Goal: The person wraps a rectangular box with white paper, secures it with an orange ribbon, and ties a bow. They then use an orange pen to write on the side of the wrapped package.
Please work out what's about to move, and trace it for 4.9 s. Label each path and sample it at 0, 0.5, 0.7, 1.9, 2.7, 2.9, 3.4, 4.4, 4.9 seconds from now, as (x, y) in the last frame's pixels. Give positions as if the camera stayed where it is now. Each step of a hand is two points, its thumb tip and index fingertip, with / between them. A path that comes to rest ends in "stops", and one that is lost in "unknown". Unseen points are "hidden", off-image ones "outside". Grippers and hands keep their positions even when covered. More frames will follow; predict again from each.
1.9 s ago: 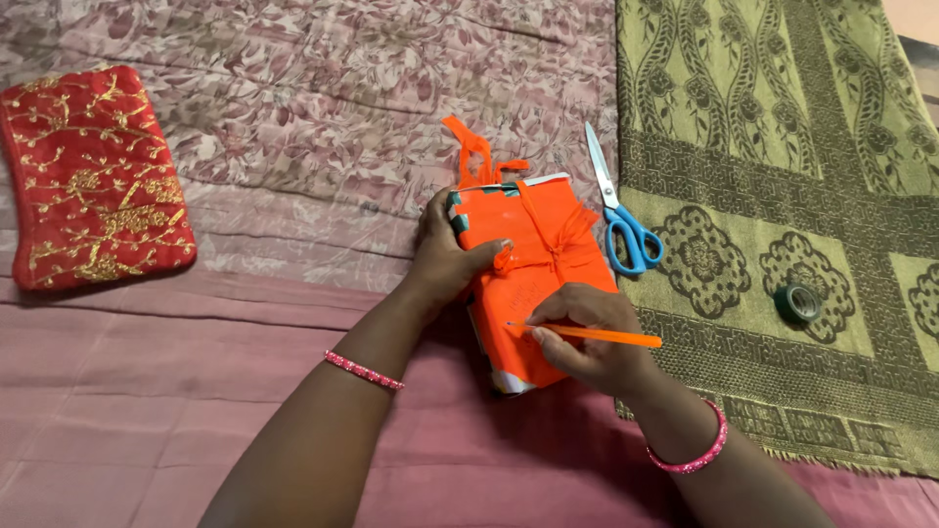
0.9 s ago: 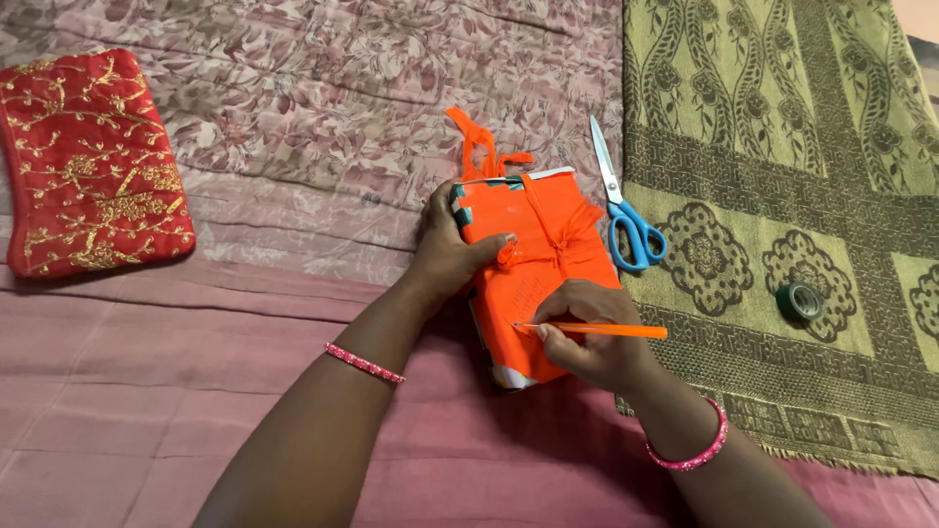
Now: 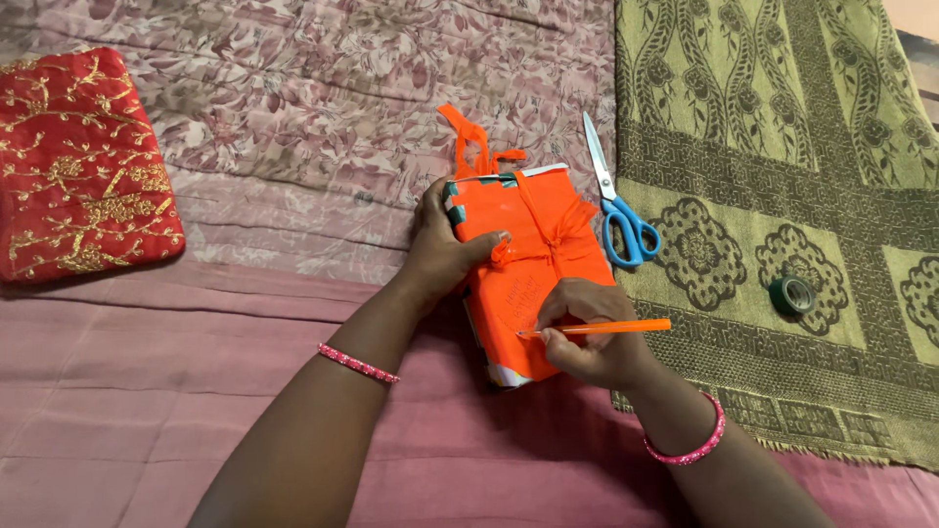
orange pen: (594, 329) (598, 330) (600, 330) (578, 305) (578, 298) (579, 297) (580, 291) (582, 284) (587, 280)
right hand: (546, 337)/(550, 330) (553, 341)/(556, 332) (554, 343)/(558, 334) (533, 318)/(532, 309) (533, 307)/(536, 296) (533, 303)/(537, 292) (536, 297)/(538, 287) (539, 283)/(543, 274) (543, 279)/(546, 269)

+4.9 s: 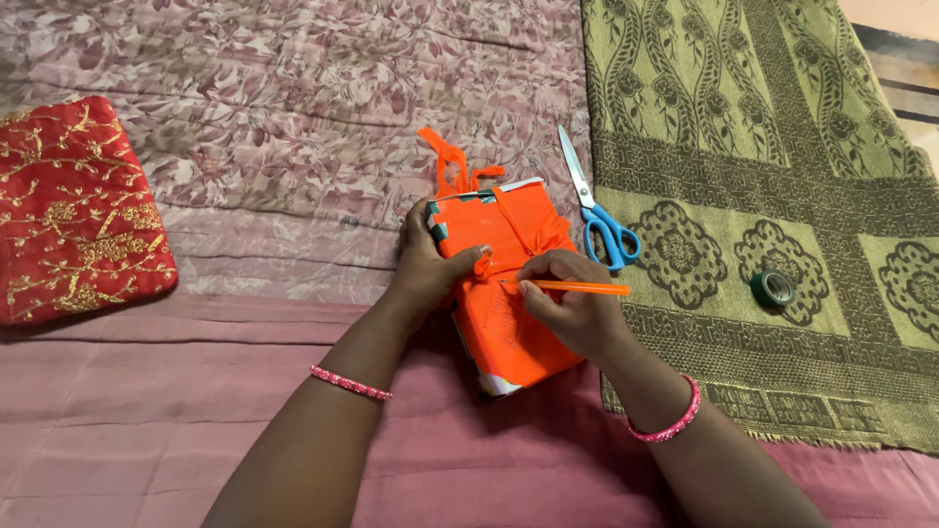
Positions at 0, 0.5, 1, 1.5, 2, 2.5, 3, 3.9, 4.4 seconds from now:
orange wrapped box tied with ribbon: (509, 283) (511, 284) (508, 284) (507, 284) (507, 282) (516, 281) (527, 292) (516, 290) (513, 288)
orange pen: (566, 286) (584, 274) (571, 280) (577, 279) (582, 282) (643, 273) (619, 336) (586, 342) (590, 336)
right hand: (524, 289)/(527, 278) (538, 279)/(539, 271) (530, 285)/(532, 276) (535, 285)/(539, 278) (543, 289)/(546, 283) (597, 268)/(595, 259) (574, 336)/(571, 321) (545, 356)/(546, 347) (545, 347)/(549, 339)

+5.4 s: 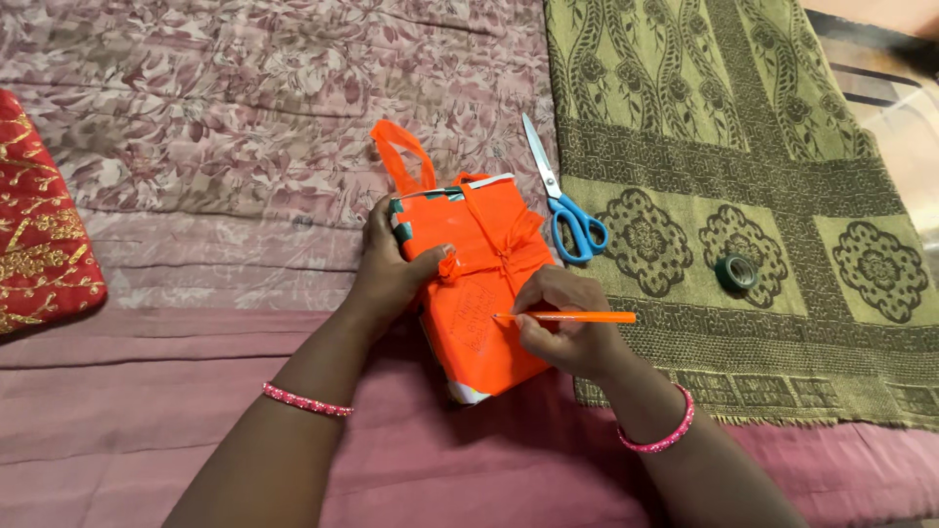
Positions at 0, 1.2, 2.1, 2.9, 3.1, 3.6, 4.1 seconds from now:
orange pen: (565, 317) (536, 323) (553, 329) (535, 304) (536, 295) (546, 280) (562, 284)
right hand: (521, 321)/(526, 312) (490, 333)/(491, 324) (511, 343)/(514, 335) (490, 315)/(493, 302) (493, 302)/(497, 290) (504, 280)/(511, 272) (523, 285)/(529, 283)

